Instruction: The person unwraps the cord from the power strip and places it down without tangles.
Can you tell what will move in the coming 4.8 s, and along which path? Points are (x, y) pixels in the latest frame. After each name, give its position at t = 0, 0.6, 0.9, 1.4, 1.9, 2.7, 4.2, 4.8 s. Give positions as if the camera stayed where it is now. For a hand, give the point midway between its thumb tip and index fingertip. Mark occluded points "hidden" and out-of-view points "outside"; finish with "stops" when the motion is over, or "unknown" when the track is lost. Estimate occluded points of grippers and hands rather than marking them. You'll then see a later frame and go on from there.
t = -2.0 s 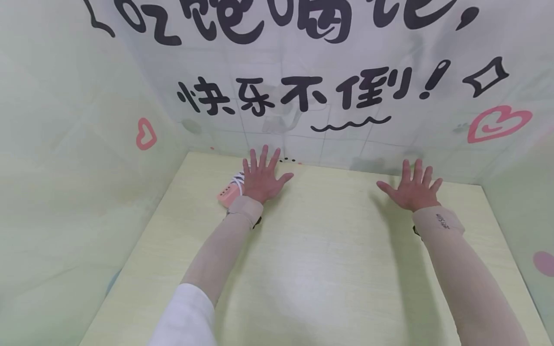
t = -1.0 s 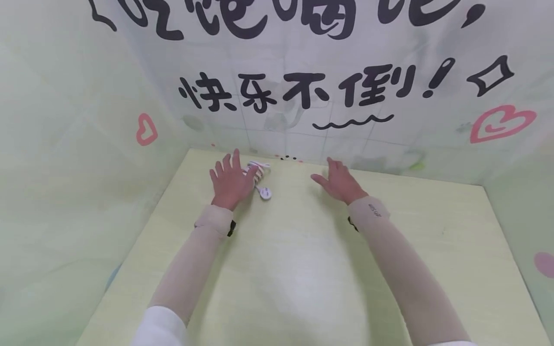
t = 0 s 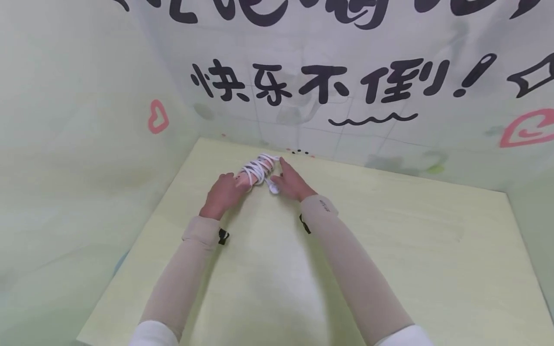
pink power strip with white cord: (255, 173) (255, 179) (258, 180) (266, 173) (283, 175) (315, 182) (340, 204) (343, 203)
left hand: (234, 182) (237, 184) (240, 184) (248, 175) (264, 175) (290, 182) (313, 199) (313, 195)
right hand: (269, 166) (266, 170) (269, 173) (284, 178) (300, 185) (344, 189) (410, 208) (407, 214)

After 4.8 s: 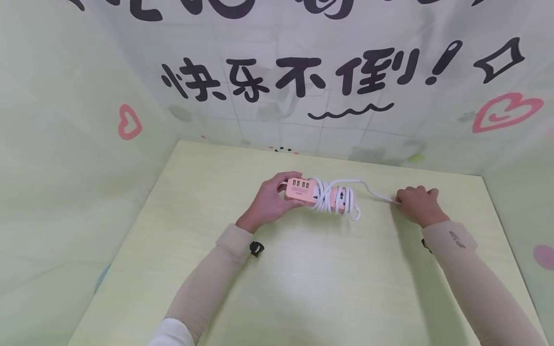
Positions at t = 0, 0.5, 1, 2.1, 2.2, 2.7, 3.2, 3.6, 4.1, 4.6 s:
pink power strip with white cord: (319, 194) (318, 191) (318, 186) (317, 182) (316, 181) (308, 176) (309, 178) (310, 179) (315, 183) (323, 192)
left hand: (295, 190) (293, 187) (292, 183) (289, 181) (287, 179) (278, 173) (279, 176) (281, 177) (286, 179) (292, 186)
right hand: (389, 204) (358, 197) (340, 223) (357, 220) (356, 232) (384, 210) (387, 203) (370, 204) (343, 195) (308, 180)

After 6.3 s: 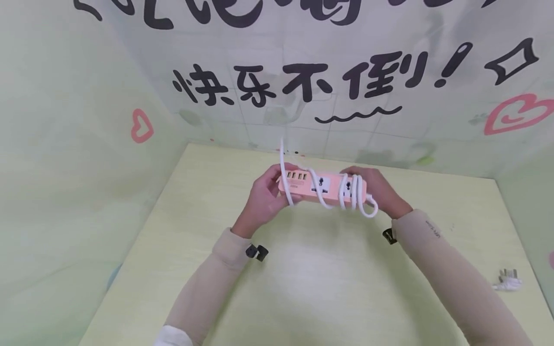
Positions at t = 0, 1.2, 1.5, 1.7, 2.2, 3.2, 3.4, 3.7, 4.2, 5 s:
pink power strip with white cord: (322, 188) (300, 169) (297, 170) (304, 176) (313, 182) (345, 200) (346, 201) (348, 203) (333, 229) (294, 170)
left hand: (290, 182) (272, 169) (270, 169) (276, 174) (285, 178) (315, 191) (316, 191) (318, 194) (305, 213) (267, 173)

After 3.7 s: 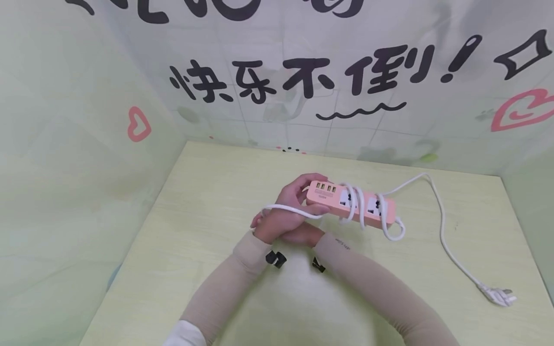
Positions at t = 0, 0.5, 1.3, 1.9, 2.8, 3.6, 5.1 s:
pink power strip with white cord: (351, 203) (335, 230) (295, 170) (307, 192) (267, 160) (270, 156) (296, 184)
left hand: (319, 194) (306, 213) (267, 172) (276, 186) (242, 164) (239, 160) (265, 178)

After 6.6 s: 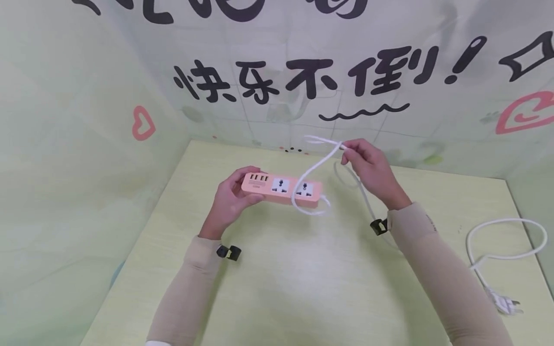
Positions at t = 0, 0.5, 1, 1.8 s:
pink power strip with white cord: (282, 188) (253, 165) (225, 167) (273, 192)
left hand: (253, 182) (228, 169) (202, 170) (251, 193)
right hand: (333, 152) (326, 190) (336, 201) (332, 216)

